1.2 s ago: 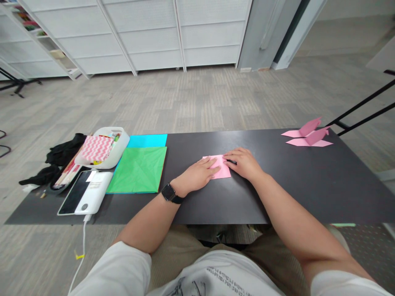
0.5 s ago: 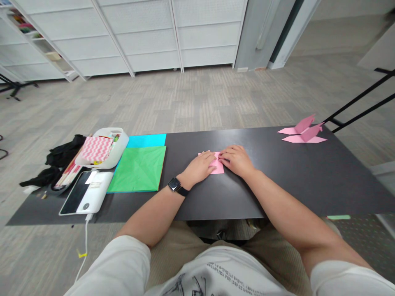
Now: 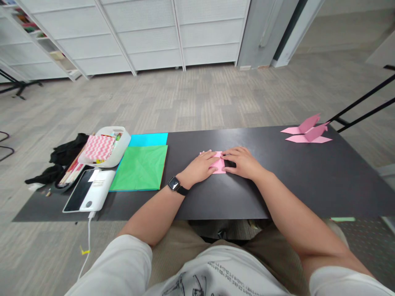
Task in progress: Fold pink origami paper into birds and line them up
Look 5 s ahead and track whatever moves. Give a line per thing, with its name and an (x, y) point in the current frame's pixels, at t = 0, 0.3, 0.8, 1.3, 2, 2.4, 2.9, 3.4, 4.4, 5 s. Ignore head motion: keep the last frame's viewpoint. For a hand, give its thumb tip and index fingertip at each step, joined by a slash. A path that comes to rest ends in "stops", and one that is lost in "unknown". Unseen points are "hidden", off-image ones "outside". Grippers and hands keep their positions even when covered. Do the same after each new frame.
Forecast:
pink origami paper: (215, 163) (216, 162) (213, 162) (214, 162) (216, 161) (214, 161) (215, 155) (216, 157) (211, 153) (195, 144)
left hand: (216, 168)/(222, 160) (216, 169)/(222, 159) (217, 169)/(226, 169) (217, 170)/(226, 170) (214, 170)/(217, 157) (205, 168)/(201, 146) (206, 158)/(199, 159) (206, 158)/(204, 158) (200, 151)/(199, 155) (201, 149)/(202, 141)
right hand: (224, 168)/(219, 160) (225, 171)/(218, 159) (224, 157)/(221, 149) (224, 150)/(227, 142) (224, 156)/(222, 153) (223, 156)/(223, 153) (226, 153)/(227, 152) (227, 152)/(227, 151) (227, 153)/(225, 146) (223, 155)/(220, 141)

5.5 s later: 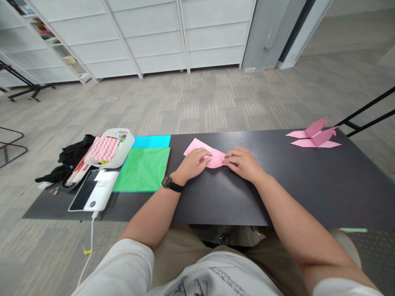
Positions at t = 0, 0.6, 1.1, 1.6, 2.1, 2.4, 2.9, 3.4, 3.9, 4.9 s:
pink origami paper: (206, 153) (208, 155) (214, 157) (217, 161) (217, 161) (217, 161) (217, 162) (217, 162) (216, 160) (215, 159)
left hand: (211, 159)/(214, 159) (205, 163)/(213, 161) (208, 163)/(216, 163) (215, 172)/(219, 172) (218, 169)/(218, 172) (219, 172)/(218, 170) (218, 173)/(218, 170) (219, 172)/(222, 169) (218, 171)/(222, 165) (219, 169)/(219, 160)
right hand: (224, 163)/(222, 165) (225, 167)/(222, 168) (231, 163)/(232, 167) (232, 158)/(232, 161) (229, 156)/(228, 158) (228, 156)/(227, 157) (227, 156)/(226, 157) (226, 156)/(226, 156) (229, 153)/(227, 151) (220, 162)/(225, 146)

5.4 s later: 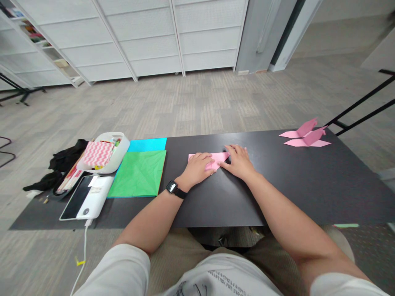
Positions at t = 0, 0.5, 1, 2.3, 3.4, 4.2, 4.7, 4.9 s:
left hand: (215, 171)/(215, 162) (215, 171)/(215, 163) (215, 170)/(218, 164) (216, 170)/(222, 166) (213, 176)/(215, 165) (206, 164)/(210, 163) (203, 155)/(205, 157) (211, 161)/(210, 154)
right hand: (219, 162)/(224, 147) (226, 156)/(232, 144) (229, 154)/(235, 144) (225, 156)/(228, 145) (225, 159)/(221, 159) (229, 160)/(223, 157) (228, 157)/(224, 155) (226, 155)/(222, 154)

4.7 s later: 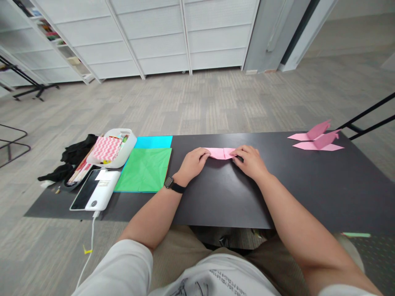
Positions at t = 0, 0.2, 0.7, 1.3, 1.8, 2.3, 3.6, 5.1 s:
pink origami paper: (220, 153) (220, 153) (212, 143) (221, 158) (226, 165) (228, 167) (222, 161) (217, 159)
left hand: (208, 154)/(211, 157) (217, 160)/(216, 153) (203, 148)/(202, 149) (216, 159)/(210, 158) (222, 172)/(219, 167) (221, 175)/(220, 171) (211, 166)/(218, 162) (218, 172)/(217, 165)
right hand: (234, 157)/(230, 155) (232, 155)/(228, 154) (257, 144)/(255, 133) (228, 158)/(228, 150) (229, 158)/(229, 156) (230, 160)/(229, 157) (242, 162)/(232, 157) (233, 165)/(230, 166)

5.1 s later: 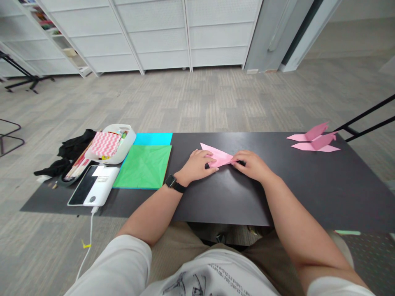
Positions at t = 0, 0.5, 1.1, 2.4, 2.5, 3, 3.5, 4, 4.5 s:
right hand: (232, 163)/(230, 165) (233, 161)/(232, 162) (232, 160)/(230, 160) (232, 156)/(229, 156) (232, 156)/(229, 156) (233, 155)/(230, 153) (231, 157)/(230, 147) (225, 162)/(234, 144) (237, 153)/(248, 141)

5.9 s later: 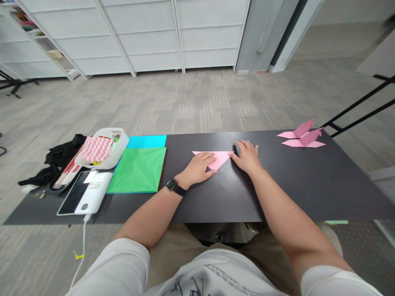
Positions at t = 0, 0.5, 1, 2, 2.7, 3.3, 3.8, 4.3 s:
pink origami paper: (215, 160) (217, 159) (216, 147) (216, 157) (219, 159) (220, 162) stops
left hand: (216, 172)/(218, 159) (211, 170)/(221, 158) (212, 158)/(207, 147) (203, 154)/(207, 155) (207, 156)/(210, 157) (205, 154)/(208, 149) (209, 151)/(209, 154) (209, 154)/(207, 156)
right hand: (230, 153)/(234, 143) (226, 156)/(225, 156) (231, 151)/(231, 152) (227, 155)/(227, 154) (226, 159)/(222, 156) (227, 158)/(223, 160) (227, 158)/(222, 159) (231, 156)/(225, 155)

